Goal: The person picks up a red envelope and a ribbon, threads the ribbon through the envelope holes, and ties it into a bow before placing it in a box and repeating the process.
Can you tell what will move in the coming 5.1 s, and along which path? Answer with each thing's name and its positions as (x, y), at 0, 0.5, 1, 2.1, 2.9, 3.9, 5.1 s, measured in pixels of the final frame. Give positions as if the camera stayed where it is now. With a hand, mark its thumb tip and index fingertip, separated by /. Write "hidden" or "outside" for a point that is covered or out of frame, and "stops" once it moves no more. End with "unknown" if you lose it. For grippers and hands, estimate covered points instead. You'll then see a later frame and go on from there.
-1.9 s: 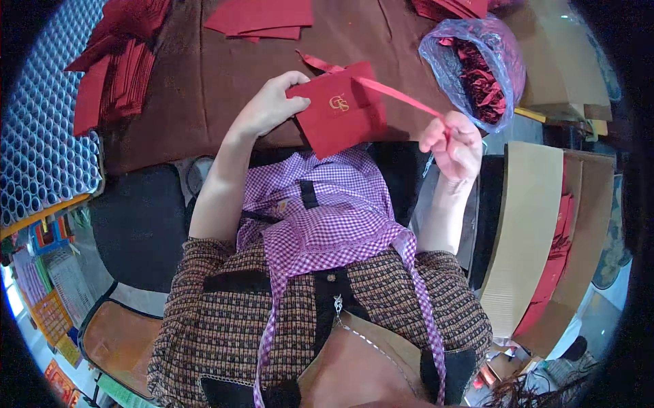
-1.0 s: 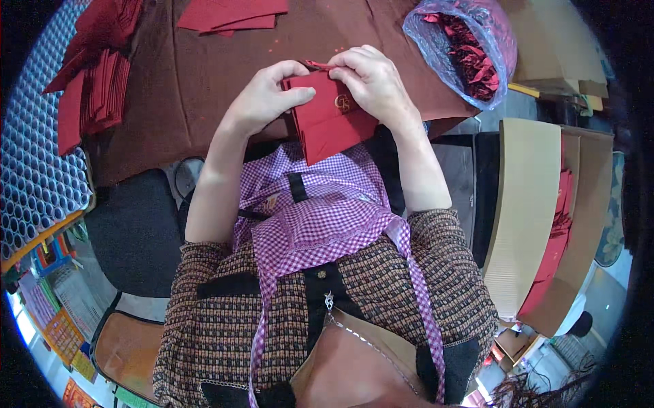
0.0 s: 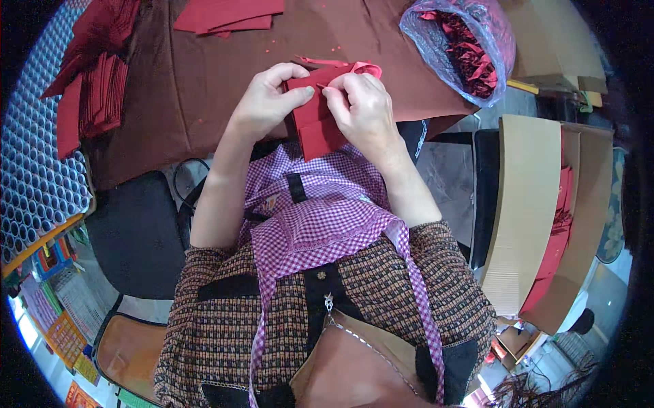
red paper gift bag with gold logo: (321, 112) (321, 107) (326, 109) (325, 115) (334, 110) (343, 125) (334, 152)
red satin ribbon: (363, 68) (359, 71) (347, 76) (349, 80) (343, 81) (355, 105) (318, 118)
left hand: (309, 92)/(311, 81) (309, 96)/(310, 84) (299, 95)/(295, 84) (305, 103)/(304, 92) (305, 107)/(307, 106) (297, 111)/(299, 111) (259, 62)/(273, 63)
right hand: (330, 91)/(338, 89) (323, 91)/(331, 90) (316, 91)/(322, 92) (318, 100)/(323, 95) (335, 117)/(341, 110) (372, 94)/(363, 86) (352, 134)/(351, 134)

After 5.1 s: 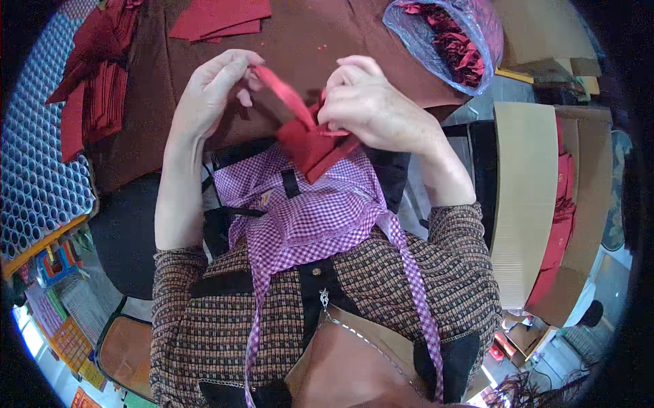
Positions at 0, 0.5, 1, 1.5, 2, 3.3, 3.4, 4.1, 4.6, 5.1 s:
red paper gift bag with gold logo: (319, 143) (323, 116) (324, 110) (320, 121) (326, 135) (297, 82) (295, 79) (304, 103) (304, 113) (303, 120)
red satin ribbon: (302, 112) (323, 96) (326, 97) (322, 104) (325, 100) (282, 19) (282, 22) (236, 69) (245, 65) (252, 65)
red satin ribbon: hidden hidden hidden hidden hidden (365, 66) (329, 131) (371, 102) (334, 84) (330, 74)
left hand: (245, 63)/(259, 64) (293, 103)/(291, 88) (287, 95)/(288, 84) (288, 100)/(291, 92) (288, 114)/(294, 95) (285, 57)/(273, 31) (282, 56)/(274, 30) (294, 70)/(292, 64) (293, 82)/(301, 66) (297, 88)/(299, 77)
right hand: (336, 124)/(335, 125) (331, 77)/(322, 73) (332, 65)/(337, 67) (351, 45)/(352, 34) (309, 70)/(312, 72) (342, 115)/(344, 110) (362, 101)/(364, 97) (358, 54)/(349, 43) (329, 86)/(331, 78) (325, 73)/(329, 72)

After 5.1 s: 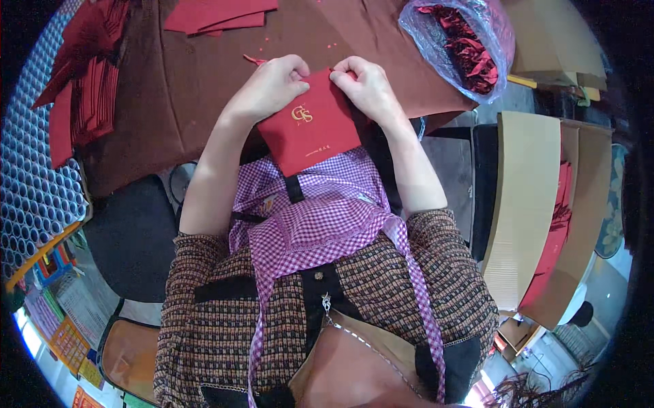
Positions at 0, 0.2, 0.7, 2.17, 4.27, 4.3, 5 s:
red paper gift bag with gold logo: (309, 122) (313, 122) (311, 122) (320, 122) (322, 114) (323, 114) (324, 120)
red satin ribbon: (255, 61) (263, 64) (261, 64) (274, 66) (298, 57) (298, 57) (301, 52)
red satin ribbon: (339, 74) (340, 73) (344, 94) (325, 89) (328, 80) stops
left hand: (304, 87)/(306, 76) (298, 93)/(295, 86) (301, 90)/(300, 84) (316, 93)/(314, 84) (317, 86)/(316, 77) (316, 86)/(315, 77) (322, 83)/(327, 77)
right hand: (334, 73)/(339, 72) (334, 73)/(339, 73) (338, 92)/(340, 85) (334, 91)/(337, 85) (340, 86)/(334, 68) (341, 87)/(334, 69) (333, 87)/(334, 69)

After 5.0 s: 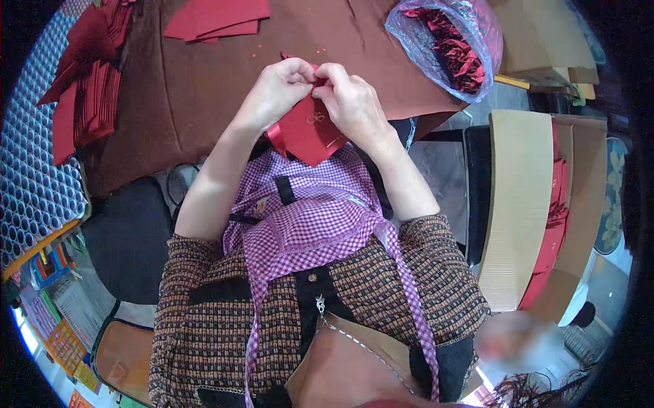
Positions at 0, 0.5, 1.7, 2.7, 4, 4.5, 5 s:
red paper gift bag with gold logo: (314, 122) (314, 122) (318, 116) (334, 118) (325, 114) stops
red satin ribbon: (291, 58) hidden (305, 58) (321, 55) (323, 49) stops
red satin ribbon: (315, 84) (329, 101) (343, 97) (335, 72) (353, 81) (339, 79) (308, 72)
left hand: (311, 87)/(316, 81) (307, 86)/(311, 77) (286, 91)/(289, 88) (296, 97)/(300, 80) (297, 94)/(295, 83) stops
right hand: (321, 90)/(322, 73) (336, 89)/(338, 87) (363, 107)/(357, 96) (333, 73)/(337, 71) (401, 113)/(392, 98) (334, 110)/(329, 102) (317, 73)/(317, 67)

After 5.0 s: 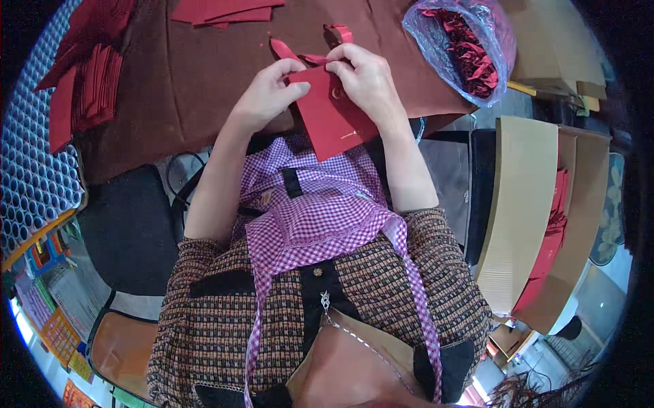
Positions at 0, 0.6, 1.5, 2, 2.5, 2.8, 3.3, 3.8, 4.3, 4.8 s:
red paper gift bag with gold logo: (333, 109) (331, 106) (339, 105) (339, 106) (338, 100) (339, 103) (338, 103) (339, 106) (340, 109) (350, 113)
red satin ribbon: (338, 37) (338, 40) (344, 43) (342, 42) (343, 39) (349, 44) (347, 44) (350, 54) (342, 52) (358, 50)
red satin ribbon: (323, 63) (363, 72) (366, 75) (362, 71) (320, 82) (320, 82) (318, 82) (327, 83) (316, 89) (327, 76)
left hand: (309, 85)/(310, 75) (305, 85)/(306, 76) (307, 89)/(308, 79) (306, 90)/(307, 77) (306, 91)/(307, 80) (309, 94)/(309, 84) (305, 83)/(307, 83) (314, 100)/(317, 95) (300, 70)/(300, 68) (283, 50)/(278, 35)
right hand: (332, 64)/(332, 59) (331, 88)/(336, 85) (321, 90)/(329, 92) (323, 87)/(330, 91) (327, 84)/(333, 79) (338, 93)/(333, 69) (334, 92)/(341, 87) (341, 104)/(344, 96) (348, 97)/(344, 94) (351, 77)/(348, 73)

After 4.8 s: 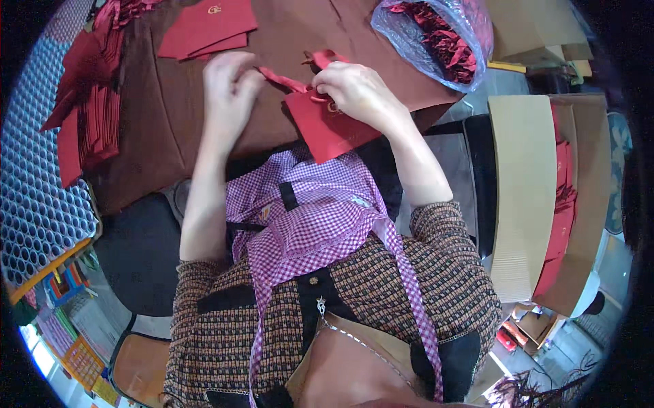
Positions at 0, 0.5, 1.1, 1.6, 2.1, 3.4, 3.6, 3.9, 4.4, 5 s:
red paper gift bag with gold logo: (333, 120) (328, 126) (331, 114) (320, 111) outside outside outside outside stops
red satin ribbon: (324, 59) (319, 69) (322, 63) (281, 50) hidden outside outside outside hidden hidden
red satin ribbon: (302, 90) (316, 100) (308, 97) (298, 88) outside hidden hidden hidden hidden hidden
red paper gift bag with gold logo: (219, 20) (219, 20) (219, 20) (219, 20) (219, 20) (219, 20) (219, 20) (211, 27) (269, 63) (301, 84)
left hand: (256, 73)/(250, 59) (284, 95)/(288, 89) (274, 72)/(274, 70) (299, 58)/(300, 64) (217, 47)/(223, 44) outside outside (243, 48)/(217, 22) (292, 97)/(270, 57) (286, 59)/(279, 47)
right hand: (325, 86)/(322, 83) (357, 102)/(363, 90) (357, 90)/(359, 85) (348, 97)/(346, 86) outside outside outside outside (303, 43)/(300, 37) (333, 63)/(329, 58)

